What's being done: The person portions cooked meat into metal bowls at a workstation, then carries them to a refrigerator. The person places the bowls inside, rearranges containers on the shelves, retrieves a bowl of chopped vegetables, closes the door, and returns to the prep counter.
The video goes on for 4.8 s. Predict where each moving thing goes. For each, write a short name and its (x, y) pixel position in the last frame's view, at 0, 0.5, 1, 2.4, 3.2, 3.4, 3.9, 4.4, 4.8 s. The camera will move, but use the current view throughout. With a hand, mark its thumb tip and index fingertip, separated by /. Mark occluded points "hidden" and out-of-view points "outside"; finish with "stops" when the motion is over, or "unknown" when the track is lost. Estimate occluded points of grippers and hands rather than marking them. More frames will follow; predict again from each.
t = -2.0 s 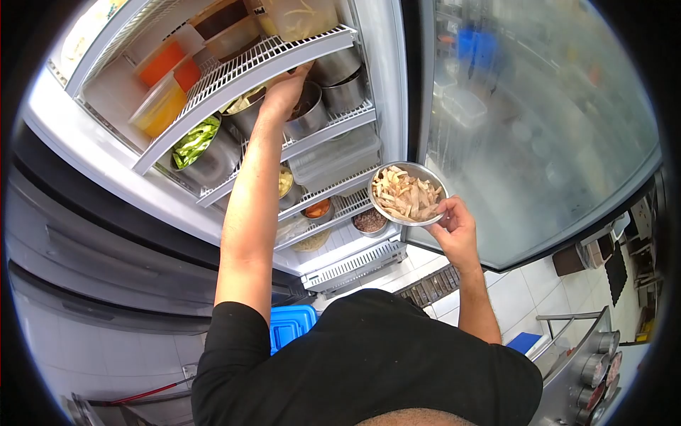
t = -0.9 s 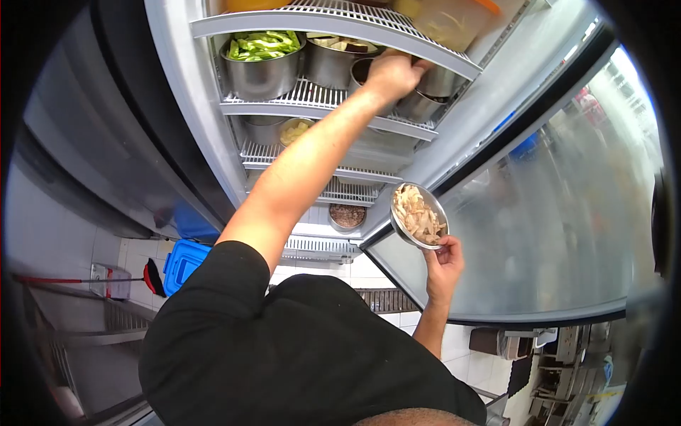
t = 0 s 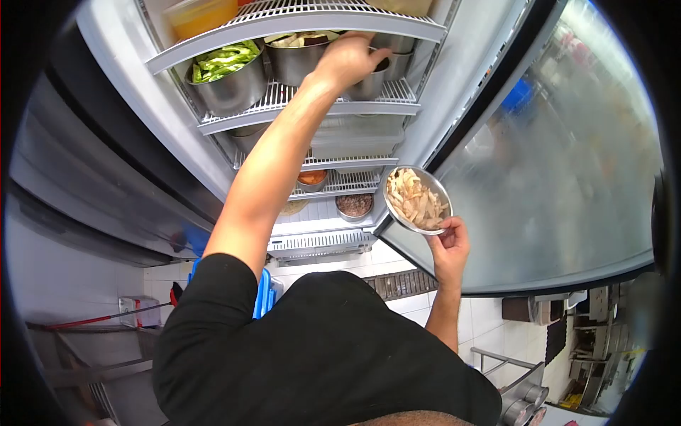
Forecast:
metal bowl of cooked meat strips: (417, 199) (423, 193) (349, 145) (250, 124) (252, 125) (252, 125) (252, 125) (252, 125) hidden
glass refrigerator door: (543, 181) (543, 181) (543, 181) (543, 181) (488, 249) (495, 255) (506, 239) (459, 222) (327, 159)
left hand: (386, 50)/(373, 32) (262, 206)/(258, 197) (279, 250)/(272, 236) (263, 276)/(258, 261) (300, 283)/(298, 268) (338, 307)/(336, 290) (420, 367)/(424, 346) (406, 357)/(401, 339) (334, 351)/(326, 344)
right hand: (428, 233)/(441, 225) (428, 230)/(446, 223) (361, 173)/(370, 163) (253, 137)/(264, 127) (547, 309)/(541, 303) (571, 298)/(561, 284) (572, 290)/(555, 279) (471, 408)/(472, 392) (430, 391)/(424, 374)

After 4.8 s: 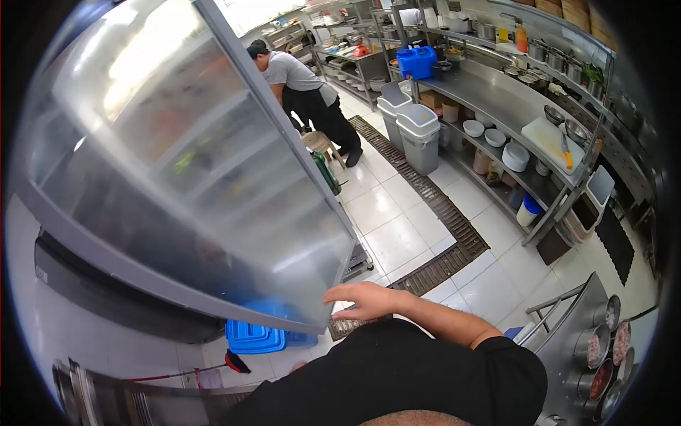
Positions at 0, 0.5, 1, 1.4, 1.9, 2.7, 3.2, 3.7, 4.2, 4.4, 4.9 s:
glass refrigerator door: (191, 176) (223, 158) (223, 158) (223, 158) hidden hidden hidden hidden hidden hidden hidden
left hand: (321, 336)/(319, 335) (339, 316)/(338, 312) (344, 257)/(343, 262) (363, 218)/(361, 221) (369, 184)/(368, 190) (371, 119)/(370, 123) (359, 118)/(360, 123) (364, 83)/(364, 88) (358, 83)/(357, 87) (355, 85)/(355, 88) (352, 85)/(351, 88)
right hand: (337, 317)/(327, 300) (378, 256)/(383, 253) (444, 276)/(450, 284) (442, 209)/(446, 215) (417, 124)/(420, 127) (414, 116)/(417, 120) (374, 89)/(376, 92) (374, 49)/(375, 50) stops

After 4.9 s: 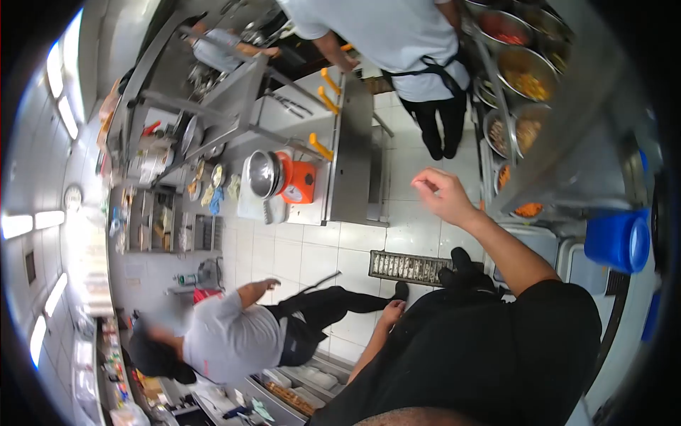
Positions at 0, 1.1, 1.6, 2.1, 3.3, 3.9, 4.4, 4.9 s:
empty steel mixing bowl: (263, 174) (263, 174) (263, 174) (263, 174) (263, 174) (263, 174) (267, 180) (283, 175)
empty steel mixing bowl: (272, 174) (272, 174) (272, 174) (272, 174) (272, 174) (272, 174) (270, 182) (285, 180)
left hand: (405, 302)/(403, 303) (315, 309)/(318, 313) (292, 297)/(296, 299) (301, 320)/(308, 323) (288, 307)/(293, 310) (294, 294)/(299, 296) (288, 298)/(292, 301) (287, 279)/(290, 282)
right hand: (419, 185)/(418, 186) (255, 257)/(256, 256) (252, 258)/(253, 255) (273, 286)/(275, 283) (226, 240)/(226, 237) (221, 219)/(220, 217) (268, 163)/(268, 150) (288, 162)/(292, 155)

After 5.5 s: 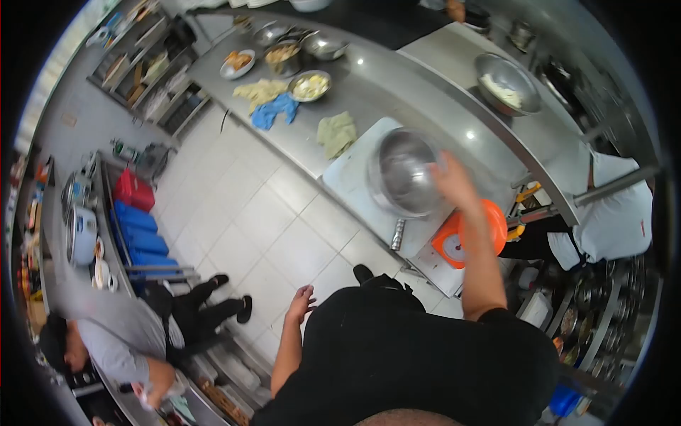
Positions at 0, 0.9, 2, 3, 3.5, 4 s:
empty steel mixing bowl: (411, 173) (357, 219) (336, 180) (355, 91) stops
empty steel mixing bowl: (404, 176) (280, 251) (332, 183) (354, 94) stops
pale green cloth: (336, 134) (336, 134) (336, 134) (336, 134) (331, 137) (312, 132)
left hand: (310, 286)/(308, 286) (259, 261)/(274, 248) (298, 249)/(304, 241) (263, 268)/(264, 266) (261, 220)/(258, 216) (243, 176)/(240, 182)
right hand: (431, 165)/(440, 154) (379, 213)/(381, 201) (356, 179)/(357, 171) (330, 145)/(336, 132) (313, 147)/(325, 139) (295, 129)/(310, 131)

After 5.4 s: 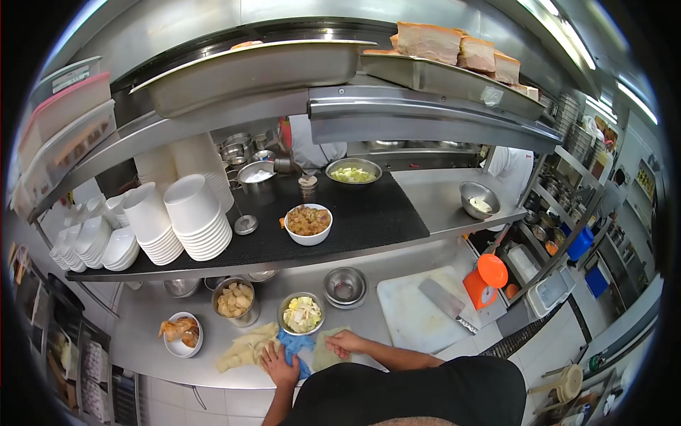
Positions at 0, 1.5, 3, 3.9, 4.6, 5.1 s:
metal bowl of chopped green vegetables: (353, 173) (353, 173) (353, 173) (383, 188) (400, 312) (408, 320)
right hand: (325, 338)/(329, 349) (354, 297)/(347, 298) (392, 216)/(399, 186) (397, 208)/(404, 200) (405, 335)/(412, 328) (404, 354)/(406, 347)

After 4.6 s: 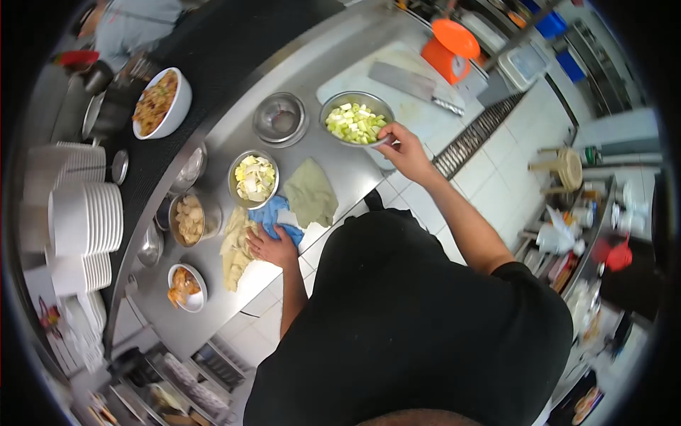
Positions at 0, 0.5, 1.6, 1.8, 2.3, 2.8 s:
metal bowl of chopped green vegetables: (356, 120) (372, 122) (372, 122) (372, 122) hidden hidden
left hand: (275, 226)/(258, 223) (278, 229)/(258, 225) (518, 168)/(513, 154) (523, 149)/(518, 137) (573, 133)/(573, 128) (600, 169)/(598, 165)
right hand: (378, 149)/(382, 137) (388, 168)/(385, 157) (502, 227)/(497, 231) (503, 218)/(499, 223) (533, 212)/(529, 216) (566, 217)/(563, 220)

